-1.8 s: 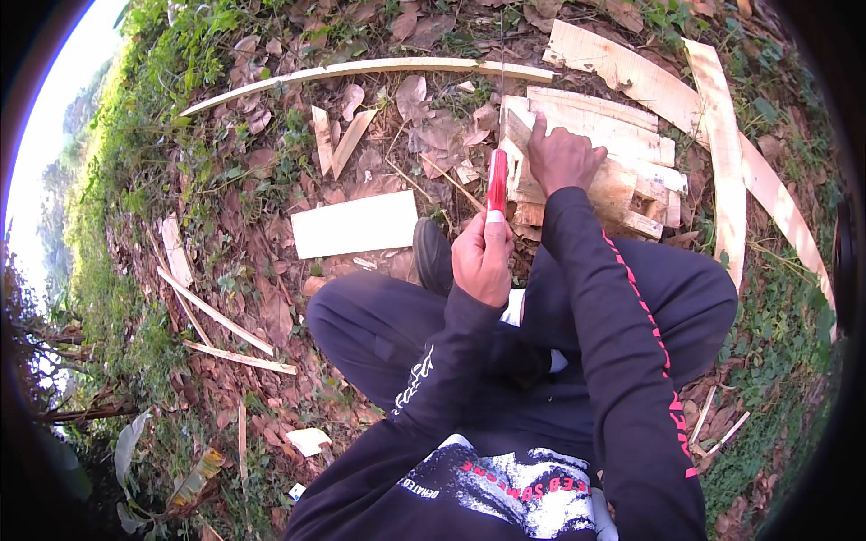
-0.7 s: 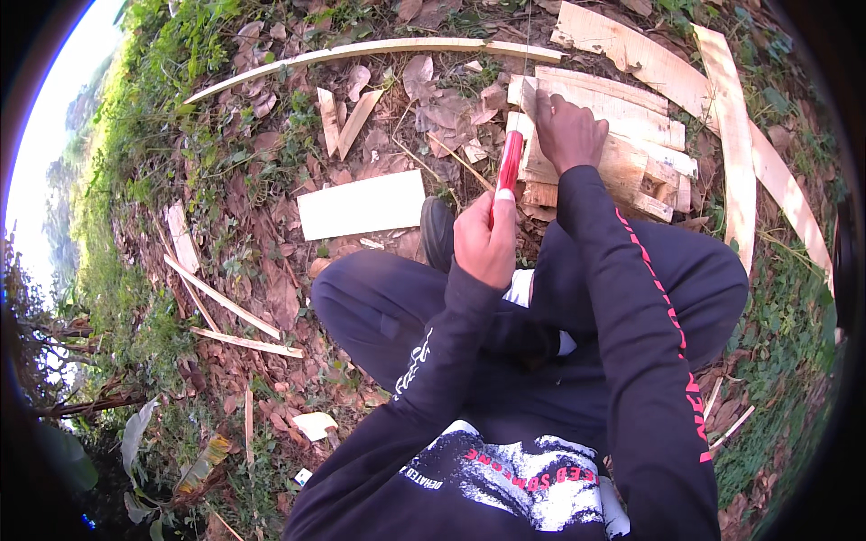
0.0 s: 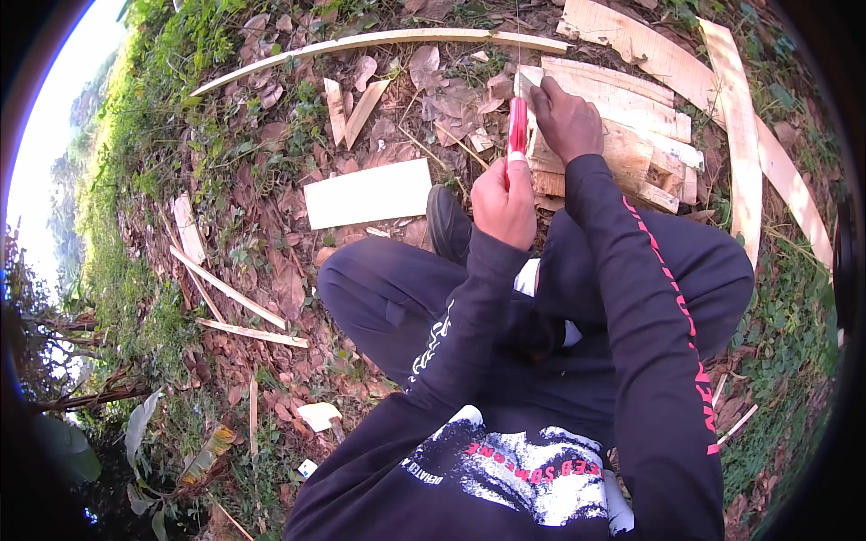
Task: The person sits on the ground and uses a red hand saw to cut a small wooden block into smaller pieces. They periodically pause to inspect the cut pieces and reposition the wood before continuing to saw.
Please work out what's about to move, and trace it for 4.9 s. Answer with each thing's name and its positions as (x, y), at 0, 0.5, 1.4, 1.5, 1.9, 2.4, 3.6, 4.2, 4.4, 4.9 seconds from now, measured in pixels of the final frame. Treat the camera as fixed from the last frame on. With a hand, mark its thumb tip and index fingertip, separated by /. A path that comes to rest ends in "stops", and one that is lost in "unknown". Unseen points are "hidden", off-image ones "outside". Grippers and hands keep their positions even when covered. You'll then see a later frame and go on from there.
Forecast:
red-handled hand saw: (518, 110) (517, 102) (509, 213) (513, 194) (524, 171) (520, 143) (515, 191) (514, 209) (516, 180) (511, 220)
left hand: (516, 165)/(527, 193) (515, 157)/(525, 184) (504, 261)/(515, 288) (508, 248)/(520, 274) (521, 220)/(529, 244) (520, 191)/(528, 217) (506, 236)/(519, 264) (507, 253)/(517, 277) (507, 230)/(518, 257) (505, 266)/(514, 287)

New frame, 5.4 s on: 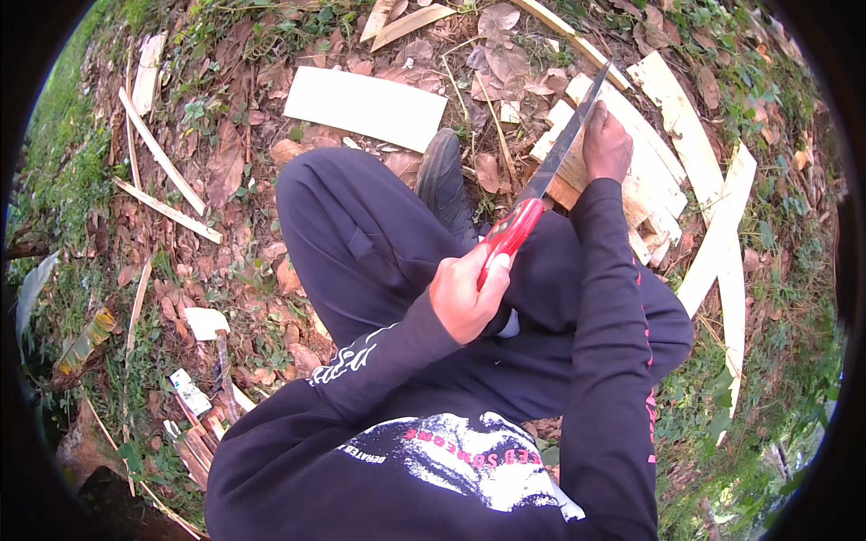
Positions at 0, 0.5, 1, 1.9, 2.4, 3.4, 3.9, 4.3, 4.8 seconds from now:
red-handled hand saw: (528, 211) (529, 206) (545, 182) (590, 107) (582, 132) (531, 190) (517, 202) (502, 213) (559, 136)
left hand: (507, 247)/(515, 250) (508, 240)/(514, 250) (525, 219)/(525, 228) (576, 143)/(566, 161) (561, 169)/(549, 182) (505, 235)/(502, 251) (490, 241)/(485, 274) (475, 253)/(473, 286) (533, 172)/(522, 208)
right hand: (600, 104)/(595, 116) (603, 103)/(598, 117) (604, 105)/(599, 116) (596, 105)/(590, 113) (603, 102)/(594, 110) (593, 111)/(590, 121) (591, 101)/(586, 126) (588, 100)/(586, 125) (582, 100)/(579, 126)

